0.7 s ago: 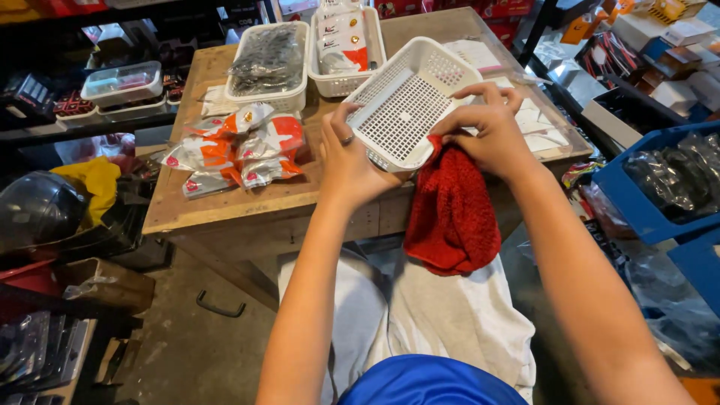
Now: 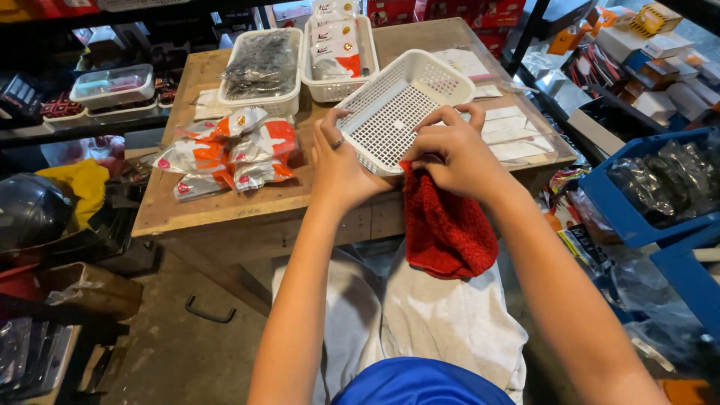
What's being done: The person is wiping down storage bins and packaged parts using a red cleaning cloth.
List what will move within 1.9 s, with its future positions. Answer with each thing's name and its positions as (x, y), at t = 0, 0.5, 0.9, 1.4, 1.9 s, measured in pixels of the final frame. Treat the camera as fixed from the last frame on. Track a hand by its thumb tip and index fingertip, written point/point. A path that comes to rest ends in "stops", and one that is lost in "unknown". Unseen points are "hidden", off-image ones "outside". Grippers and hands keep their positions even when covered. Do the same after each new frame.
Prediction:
red cleaning cloth: (448, 225) (420, 231) (419, 227) (422, 223) (424, 233)
left hand: (407, 181)/(346, 107) (405, 181)/(342, 107) (402, 182)/(342, 105) (406, 181)/(349, 108) (401, 186)/(352, 129)
right hand: (407, 167)/(414, 161) (399, 168)/(407, 162) (405, 161)/(409, 151) (428, 145)/(430, 135) (413, 156)/(400, 162)

